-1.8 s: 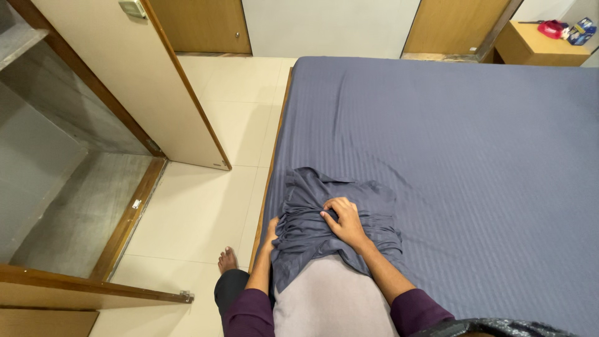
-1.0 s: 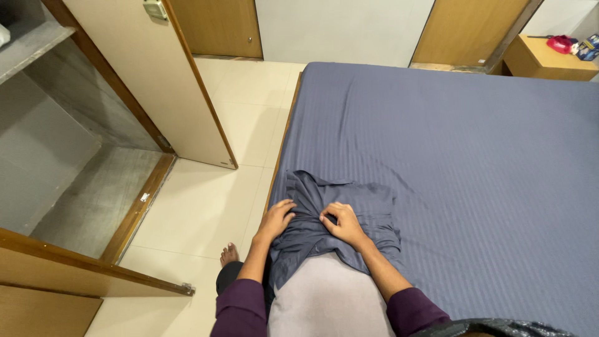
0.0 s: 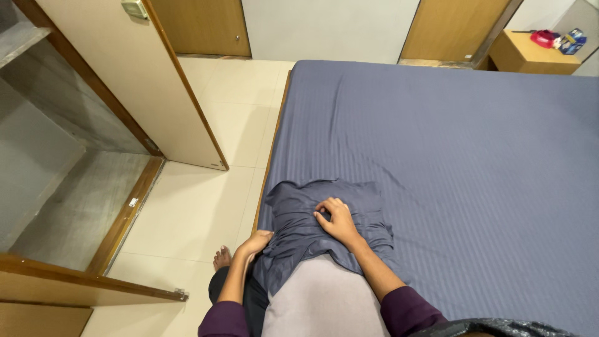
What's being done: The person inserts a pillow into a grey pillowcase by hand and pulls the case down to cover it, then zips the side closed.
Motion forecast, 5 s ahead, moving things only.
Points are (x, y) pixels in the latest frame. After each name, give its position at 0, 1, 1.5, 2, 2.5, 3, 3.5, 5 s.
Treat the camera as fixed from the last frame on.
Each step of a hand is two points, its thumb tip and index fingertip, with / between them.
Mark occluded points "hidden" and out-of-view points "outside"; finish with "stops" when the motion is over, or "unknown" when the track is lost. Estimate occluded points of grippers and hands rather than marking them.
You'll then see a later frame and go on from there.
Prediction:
grey pillowcase: (320, 228) (329, 227) (335, 224) (335, 197) (320, 140) (318, 192) (321, 193) (330, 199)
pale grey pillow: (320, 286) (337, 282) (342, 289) (348, 275) (370, 229) (338, 262) (340, 264) (339, 273)
left hand: (275, 233)/(278, 237) (322, 207)/(305, 187) (307, 201)/(284, 187) (362, 212)/(328, 174) (324, 178)/(335, 176) (281, 209)/(283, 209) (311, 217)/(306, 210) (302, 217)/(300, 217)
right hand: (315, 215)/(318, 210) (337, 195)/(353, 190) (386, 226)/(377, 228) (370, 197)/(368, 182) (290, 169)/(300, 134) (335, 205)/(328, 180) (348, 221)/(349, 210) (357, 220)/(360, 213)

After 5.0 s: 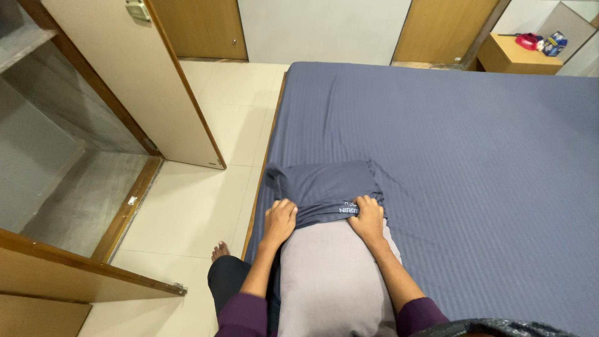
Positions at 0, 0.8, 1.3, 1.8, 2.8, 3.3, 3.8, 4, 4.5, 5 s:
grey pillowcase: (324, 192) (322, 194) (329, 199) (324, 205) (317, 211) (319, 216) (327, 196) (325, 206) stops
pale grey pillow: (332, 262) (344, 262) (352, 269) (345, 276) (333, 286) (332, 294) (328, 263) (326, 276) (323, 283) (324, 283)
left hand: (296, 209)/(294, 210) (354, 237)/(336, 197) (343, 234)/(331, 207) (321, 236)/(321, 226) (276, 261)/(277, 241) (281, 258)/(274, 235) (299, 208)/(301, 193) (279, 247)/(287, 230) (280, 264)/(282, 246) (287, 220)/(287, 217)
right hand: (350, 212)/(353, 205) (386, 220)/(381, 209) (387, 246)/(395, 239) (392, 259)/(389, 248) (349, 244)/(343, 233) (356, 268)/(342, 255) (330, 187)/(329, 182) (306, 192)/(307, 184) (308, 208)/(307, 208) (309, 210)/(311, 204)

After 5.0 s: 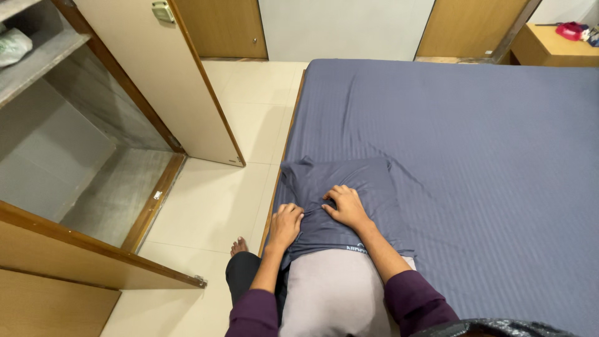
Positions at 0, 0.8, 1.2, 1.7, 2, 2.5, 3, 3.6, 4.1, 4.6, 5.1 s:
grey pillowcase: (342, 206) (337, 206) (350, 208) (345, 208) (344, 207) (342, 208) (341, 211) (347, 211) (339, 209) (349, 161) (363, 183)
pale grey pillow: (337, 279) (345, 280) (360, 286) (359, 284) (361, 282) (363, 277) (356, 281) (356, 282) (356, 279) (376, 250) (355, 247)
left hand: (301, 215)/(301, 213) (322, 217)/(319, 216) (358, 210)/(354, 203) (354, 211)/(347, 214) (351, 209)/(344, 215) (347, 209)/(339, 213) (344, 210)/(337, 216) (330, 209)/(322, 220) (333, 220)/(319, 217) (371, 209)/(342, 178) (311, 224)/(323, 220)
right hand: (323, 206)/(325, 200) (364, 201)/(364, 190) (380, 204)/(381, 204) (385, 209)/(385, 208) (385, 211)/(389, 208) (388, 212)/(391, 216) (396, 215)/(395, 223) (403, 217)/(402, 235) (408, 236)/(403, 244) (381, 187)/(372, 163) (301, 223)/(305, 189)

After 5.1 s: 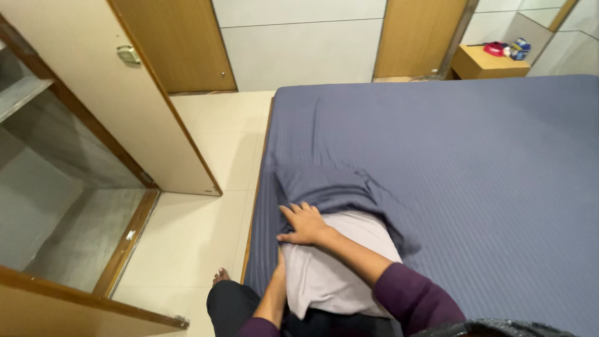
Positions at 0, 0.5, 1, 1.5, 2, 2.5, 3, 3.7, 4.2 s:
grey pillowcase: (335, 195) (324, 198) (317, 206) (324, 212) (326, 223) (331, 234) (330, 231) (327, 238) (322, 237)
pale grey pillow: (335, 257) (334, 268) (344, 268) (342, 278) (349, 292) (351, 311) (350, 302) (344, 319) (351, 325)
left hand: (291, 240)/(303, 236) (309, 236)/(296, 203) (309, 248)/(302, 238) (305, 247)/(305, 235) (297, 281)/(297, 270) (294, 304)/(292, 284) (360, 235)/(353, 210) (364, 241)/(351, 215) (385, 311)/(381, 263)
right hand: (280, 240)/(282, 207) (330, 231)/(323, 219) (374, 215)/(369, 202) (394, 243)/(386, 229) (406, 261)/(398, 247) (410, 283)/(399, 263) (401, 257)/(400, 250) (404, 303)/(398, 287) (385, 287)/(386, 277)

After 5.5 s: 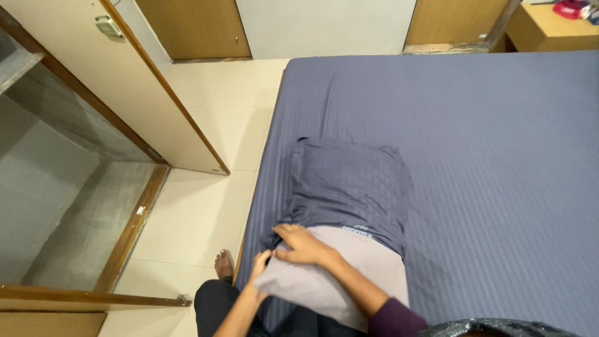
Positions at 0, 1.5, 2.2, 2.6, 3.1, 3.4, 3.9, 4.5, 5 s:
grey pillowcase: (348, 189) (346, 215) (343, 211) (344, 194) (351, 177) (352, 184) (349, 202) (343, 208) (348, 174)
pale grey pillow: (344, 262) (333, 295) (334, 287) (341, 251) (356, 135) (362, 137) (366, 177) (364, 186) (375, 141)
left hand: (278, 249)/(281, 236) (271, 268)/(274, 248) (276, 272)/(275, 254) (274, 246)/(271, 231) (249, 112)/(250, 106) (239, 110)/(245, 101) (240, 114)/(247, 101) (223, 116)/(233, 107) (249, 75)/(257, 66)
right hand: (277, 258)/(271, 225) (414, 290)/(410, 275) (396, 289)/(402, 270) (406, 250)/(402, 240) (471, 141)/(481, 132) (489, 137)/(503, 123) (480, 199)/(485, 182) (518, 170)/(488, 162) (458, 163)/(463, 142)

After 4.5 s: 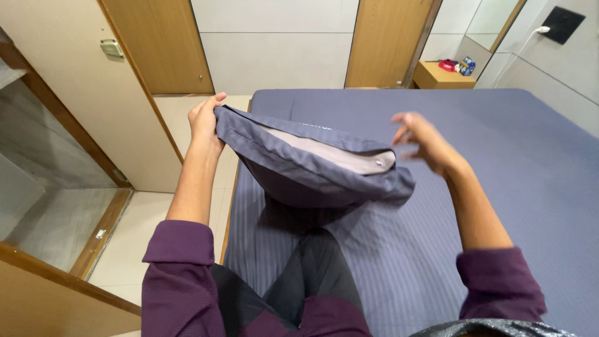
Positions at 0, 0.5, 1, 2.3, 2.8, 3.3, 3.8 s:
grey pillowcase: (309, 176) (311, 153) (314, 95) (316, 192) (319, 187) (318, 182) (318, 182)
pale grey pillow: (323, 152) (327, 121) (311, 64) (306, 233) hidden hidden hidden
left hand: (218, 102)/(225, 96) (235, 76)/(240, 71) (221, 42)/(225, 34) (232, 259)/(250, 236) (243, 199)/(239, 210) (305, 219)/(300, 204) (312, 220)/(308, 198)
right hand: (410, 122)/(397, 125) (382, 133)/(383, 120) (397, 93)/(398, 78) (378, 272)/(371, 252) (383, 207)/(382, 219) (371, 215)/(379, 212) (328, 220)/(335, 201)

